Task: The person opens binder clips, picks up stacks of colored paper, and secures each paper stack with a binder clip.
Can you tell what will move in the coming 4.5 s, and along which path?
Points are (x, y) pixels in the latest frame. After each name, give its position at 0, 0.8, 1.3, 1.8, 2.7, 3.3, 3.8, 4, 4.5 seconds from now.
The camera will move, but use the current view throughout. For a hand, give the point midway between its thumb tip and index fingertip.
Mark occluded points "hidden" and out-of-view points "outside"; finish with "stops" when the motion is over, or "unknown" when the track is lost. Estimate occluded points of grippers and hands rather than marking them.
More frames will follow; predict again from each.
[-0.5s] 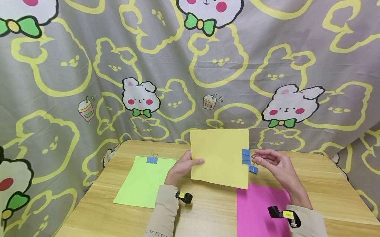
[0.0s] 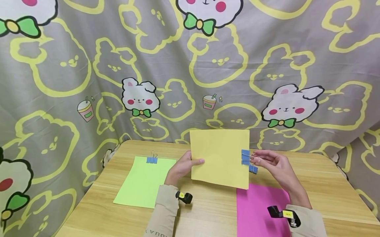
yellow paper stack: (220, 158) (223, 164) (225, 180) (222, 193) (208, 177) (210, 175) stops
blue binder clip: (246, 157) (245, 160) (242, 166) (233, 172) (212, 153) stops
blue binder clip: (254, 169) (254, 169) (254, 169) (252, 169) (250, 168) (248, 171) (250, 167) (255, 166) (267, 164)
left hand: (205, 159) (205, 158) (200, 159) (209, 167) (193, 157) (190, 158) (187, 158) (190, 159) (215, 165)
right hand: (257, 157) (257, 158) (250, 161) (239, 167) (254, 161) (253, 165) (254, 166) (259, 164) (272, 160)

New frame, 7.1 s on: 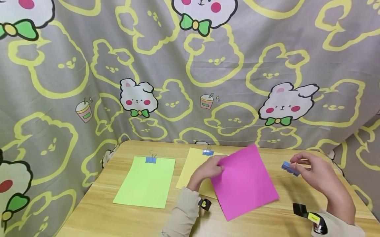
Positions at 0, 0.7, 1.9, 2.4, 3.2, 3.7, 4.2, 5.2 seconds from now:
pink paper stack: (243, 182) (215, 178) (212, 174) (211, 152) (211, 154) (211, 158) (212, 154) (207, 153)
blue binder clip: (290, 169) (289, 170) (287, 170) (288, 170) (283, 168) (283, 168) (282, 168) (276, 171)
left hand: (228, 164) (199, 168) (202, 160) (198, 147) (196, 152) (197, 156) (198, 155) (193, 151)
right hand: (294, 165) (292, 165) (289, 166) (290, 165) (288, 164) (289, 166) (289, 166) (284, 170)

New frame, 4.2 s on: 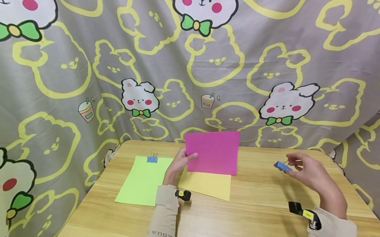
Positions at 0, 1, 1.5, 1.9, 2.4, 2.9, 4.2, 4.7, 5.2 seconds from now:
pink paper stack: (213, 153) (209, 152) (212, 153) (216, 156) (221, 158) (224, 158) (229, 160) (230, 159) (235, 162)
blue binder clip: (283, 167) (277, 170) (273, 161) (266, 159) (264, 160) (263, 159) (257, 159) (257, 159) (260, 157)
left hand: (199, 155) (194, 150) (197, 151) (201, 152) (206, 153) (208, 154) (212, 155) (213, 155) (216, 156)
right hand: (289, 165) (284, 170) (281, 162) (277, 158) (275, 158) (274, 159) (268, 159) (268, 159) (272, 155)

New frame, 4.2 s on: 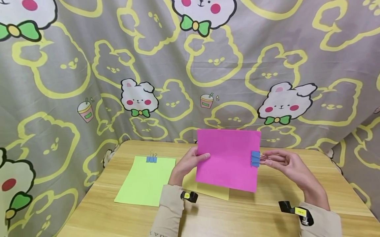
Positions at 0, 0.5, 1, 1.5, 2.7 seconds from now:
pink paper stack: (228, 159) (229, 159) (234, 162) (248, 177) (265, 196)
blue binder clip: (255, 159) (256, 158) (258, 156) (265, 160) (264, 167)
left hand: (212, 155) (213, 154) (215, 156) (222, 166) (244, 181)
right hand: (267, 158) (266, 158) (271, 154) (274, 151) (276, 159)

